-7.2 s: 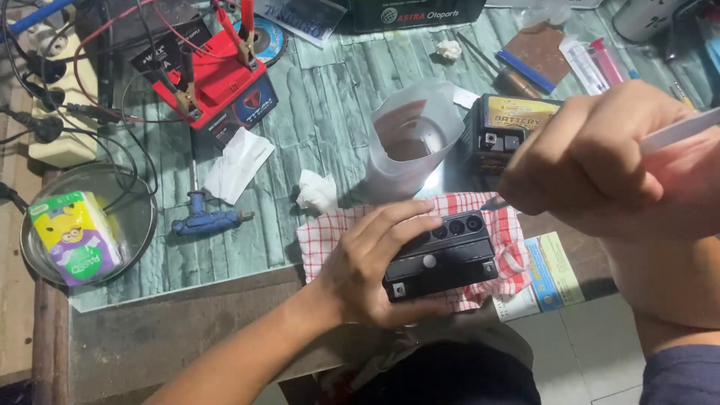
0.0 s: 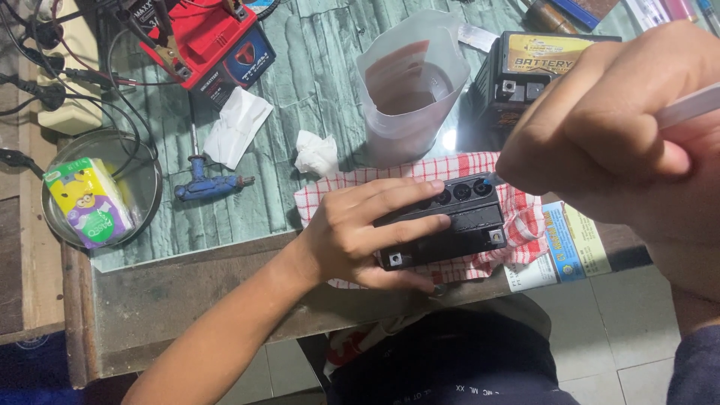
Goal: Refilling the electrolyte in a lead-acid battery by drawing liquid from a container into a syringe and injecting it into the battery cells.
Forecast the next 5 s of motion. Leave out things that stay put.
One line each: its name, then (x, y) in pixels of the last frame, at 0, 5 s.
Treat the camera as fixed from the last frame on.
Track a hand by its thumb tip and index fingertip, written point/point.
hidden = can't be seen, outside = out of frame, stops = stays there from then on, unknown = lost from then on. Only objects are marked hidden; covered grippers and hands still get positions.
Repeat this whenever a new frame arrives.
left hand: (437, 286)/(442, 221) (432, 269)/(439, 272)

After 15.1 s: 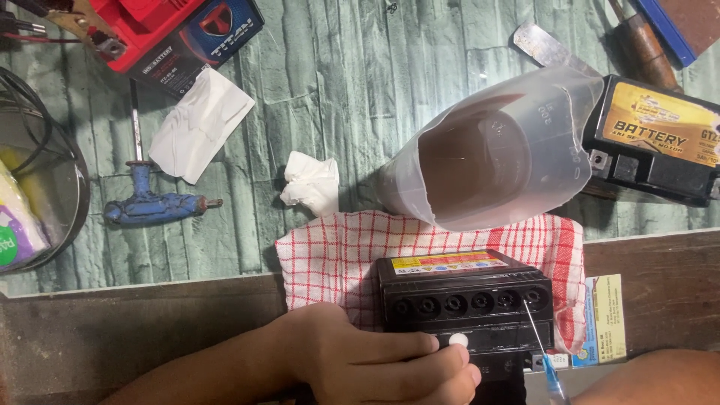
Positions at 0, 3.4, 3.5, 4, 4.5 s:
left hand: (462, 380)/(466, 374) (467, 397)/(467, 385) (466, 397)/(467, 386) outside/(464, 396) outside

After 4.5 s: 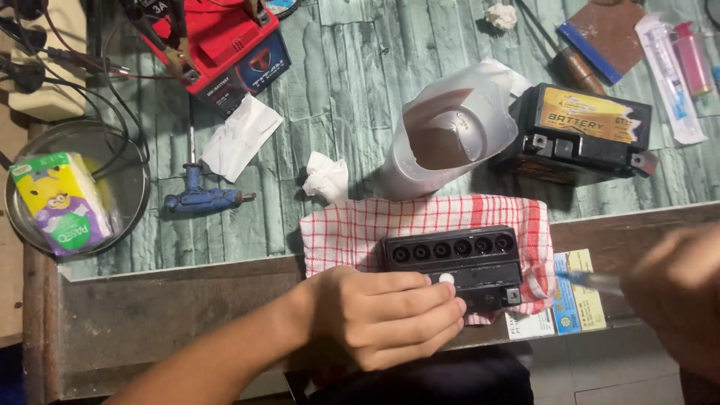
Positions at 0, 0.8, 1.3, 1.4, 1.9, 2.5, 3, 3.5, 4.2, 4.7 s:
plastic syringe with blue needle hub: (613, 283) outside outside outside outside outside outside outside outside outside
left hand: (454, 320)/(453, 320) (462, 334)/(462, 339) (467, 347)/(473, 332) (461, 346)/(467, 323) (460, 331)/(466, 324) stops
right hand: (698, 331)/outside outside outside outside outside outside outside outside outside outside

